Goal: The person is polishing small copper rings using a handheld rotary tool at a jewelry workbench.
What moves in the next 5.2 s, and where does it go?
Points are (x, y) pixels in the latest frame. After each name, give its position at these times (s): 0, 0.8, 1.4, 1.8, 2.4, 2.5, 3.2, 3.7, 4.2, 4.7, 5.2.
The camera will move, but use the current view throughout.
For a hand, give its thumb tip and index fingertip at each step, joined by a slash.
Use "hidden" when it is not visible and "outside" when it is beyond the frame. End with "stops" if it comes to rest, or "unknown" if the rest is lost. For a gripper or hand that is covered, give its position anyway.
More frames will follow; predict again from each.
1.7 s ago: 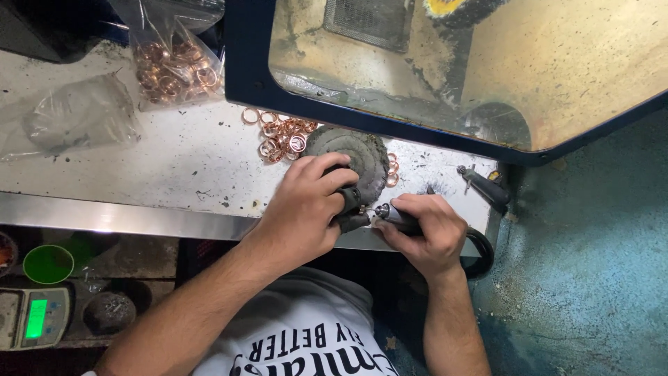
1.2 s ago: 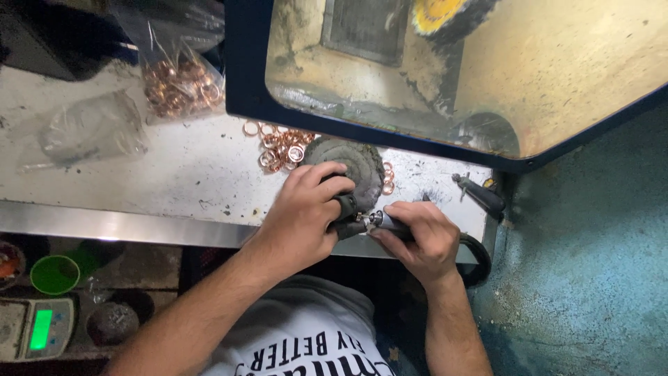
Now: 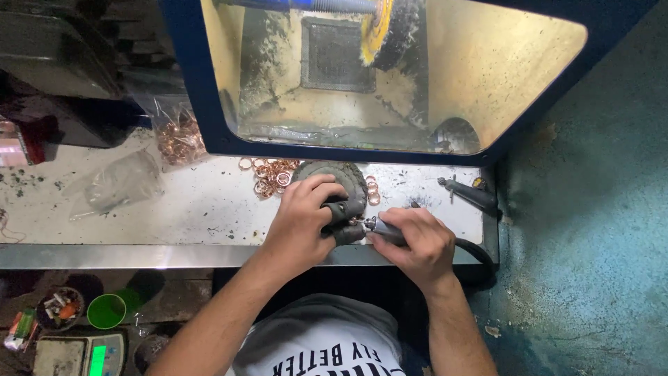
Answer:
handheld rotary tool: (389, 230) (403, 227) (411, 220) (403, 200) (372, 209) (376, 207) (385, 210) (388, 208) (392, 181) (402, 198) (390, 231)
small copper ring: hidden hidden hidden (376, 199) (341, 222) (341, 223) (342, 228) (344, 227) stops
left hand: (340, 232)/(343, 217) (338, 232)/(337, 220) (254, 202)/(250, 180) (243, 216)/(248, 197) (255, 222)/(248, 221) (270, 243)/(265, 243) (325, 237)/(328, 225) stops
right hand: (369, 229)/(381, 218) (376, 224)/(399, 215) (390, 220)/(411, 208) (380, 207)/(396, 184) (340, 224)/(361, 188) (344, 227)/(367, 184) (344, 229)/(379, 182) (354, 225)/(395, 190) (382, 181)/(398, 168) (385, 199)/(405, 181) (364, 229)/(380, 217)

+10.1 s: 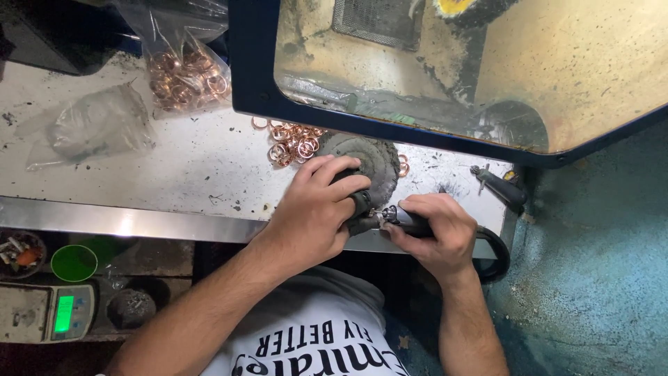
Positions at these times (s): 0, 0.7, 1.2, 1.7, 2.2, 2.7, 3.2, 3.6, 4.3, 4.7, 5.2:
handheld rotary tool: (411, 221) (413, 222) (410, 221) (410, 220) (413, 224) (446, 218) (448, 219) (449, 219) (459, 181) (433, 167) (399, 197)
small copper ring: (373, 212) (372, 212) (372, 212) (372, 212) (372, 212) (370, 211) (351, 192) hidden hidden hidden hidden
small copper ring: hidden hidden hidden hidden hidden hidden hidden hidden (403, 172) (408, 170) (373, 206)
left hand: (340, 217)/(352, 210) (340, 218)/(352, 209) (339, 217)/(351, 209) (338, 218)/(350, 209) (339, 217)/(351, 207) (340, 219)/(351, 207) (343, 209)/(333, 188) (316, 170)/(272, 152) (239, 193)/(245, 184) (259, 189)/(253, 189) (275, 211)/(264, 216)
right hand: (386, 218)/(401, 203) (387, 218)/(404, 204) (387, 218)/(402, 203) (386, 217)/(402, 203) (389, 220)/(404, 206) (418, 210)/(453, 206) (425, 214)/(453, 206) (424, 215)/(454, 205) (426, 182)/(458, 154) (412, 171)/(435, 154) (377, 206)/(389, 169)

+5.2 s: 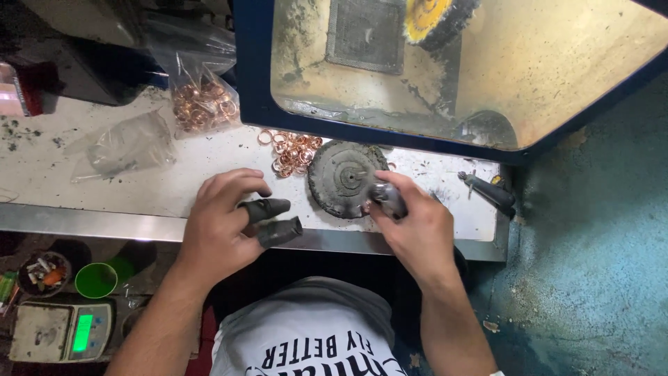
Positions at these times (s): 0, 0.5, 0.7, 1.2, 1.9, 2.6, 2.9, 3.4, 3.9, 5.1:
handheld rotary tool: (389, 200) (397, 198) (400, 200) (411, 199) (411, 199) (418, 170) (417, 186) (415, 203) (409, 223) (403, 220)
left hand: (278, 215)/(269, 219) (346, 228)/(352, 210) (347, 222)/(349, 214) (342, 222)/(345, 210) (342, 223)/(345, 215) (345, 222)/(351, 211) (349, 222)/(351, 210) (345, 221)/(351, 212) (339, 221)/(350, 210) (336, 219)/(347, 213)
right hand: (370, 209)/(378, 175) (369, 214)/(391, 164) (370, 214)/(394, 162) (368, 221)/(402, 169) (373, 209)/(420, 176) (404, 167)/(426, 159) (382, 197)/(423, 169) (393, 204)/(417, 187) (382, 222)/(402, 209) (379, 220)/(395, 205)

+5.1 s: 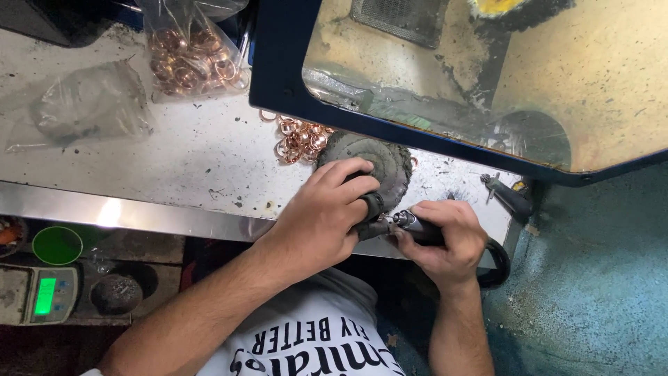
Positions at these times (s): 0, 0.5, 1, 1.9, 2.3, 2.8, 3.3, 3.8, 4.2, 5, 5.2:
handheld rotary tool: (422, 228) (421, 226) (419, 226) (420, 229) (419, 227) (419, 228) (422, 228) (430, 232) (452, 225) (457, 228) (465, 230)
left hand: (346, 219)/(360, 213) (347, 219)/(362, 214) (347, 221)/(360, 213) (348, 219)/(361, 213) (348, 219)/(359, 212) (349, 219)/(361, 212) (348, 221)/(361, 214) (348, 221)/(361, 212) (352, 222)/(363, 211) (307, 161)/(293, 144) (303, 196)/(288, 168)
right hand: (395, 224)/(415, 209) (395, 223)/(413, 209) (393, 222)/(413, 209) (392, 226)/(412, 211) (392, 225)/(411, 210) (392, 225)/(411, 210) (395, 224)/(416, 211) (398, 225)/(427, 214) (425, 213)/(459, 209) (433, 214)/(460, 212) (447, 218)/(474, 214)

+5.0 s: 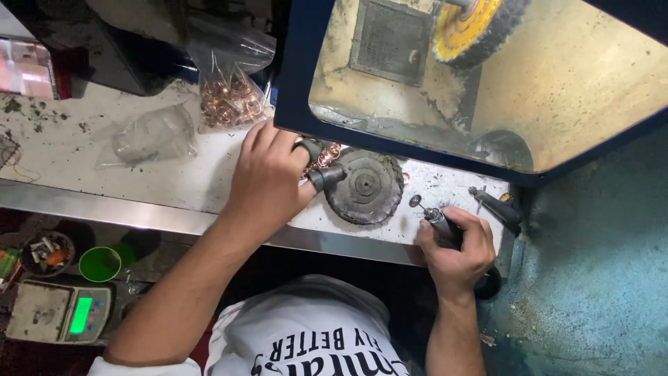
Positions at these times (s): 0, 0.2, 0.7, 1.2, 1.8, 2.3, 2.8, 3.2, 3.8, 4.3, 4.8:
handheld rotary tool: (445, 228) (453, 231) (422, 256) (437, 221) (434, 196) (412, 205) (424, 212) (426, 212) (436, 193) (433, 186) (443, 188)
small copper ring: hidden hidden hidden hidden (408, 195) (383, 216) (377, 223) stops
left hand: (313, 175)/(302, 160) (309, 199)/(297, 176) (365, 274)/(383, 258) (344, 253)/(352, 245) (320, 235)/(336, 229) (357, 235)/(356, 221) (357, 227)/(359, 218) (359, 224)/(358, 217) (362, 226)/(359, 218) (360, 226)/(358, 217) (364, 233)/(363, 221)
right hand: (422, 216)/(446, 214) (436, 220)/(459, 216) (388, 272)/(391, 245) (406, 222)/(416, 212) (409, 194)/(415, 190) (383, 216)/(408, 197) (384, 224)/(413, 204) (385, 223)/(414, 205) (421, 189)/(444, 178) (420, 179)/(441, 171) (436, 190)/(445, 172)

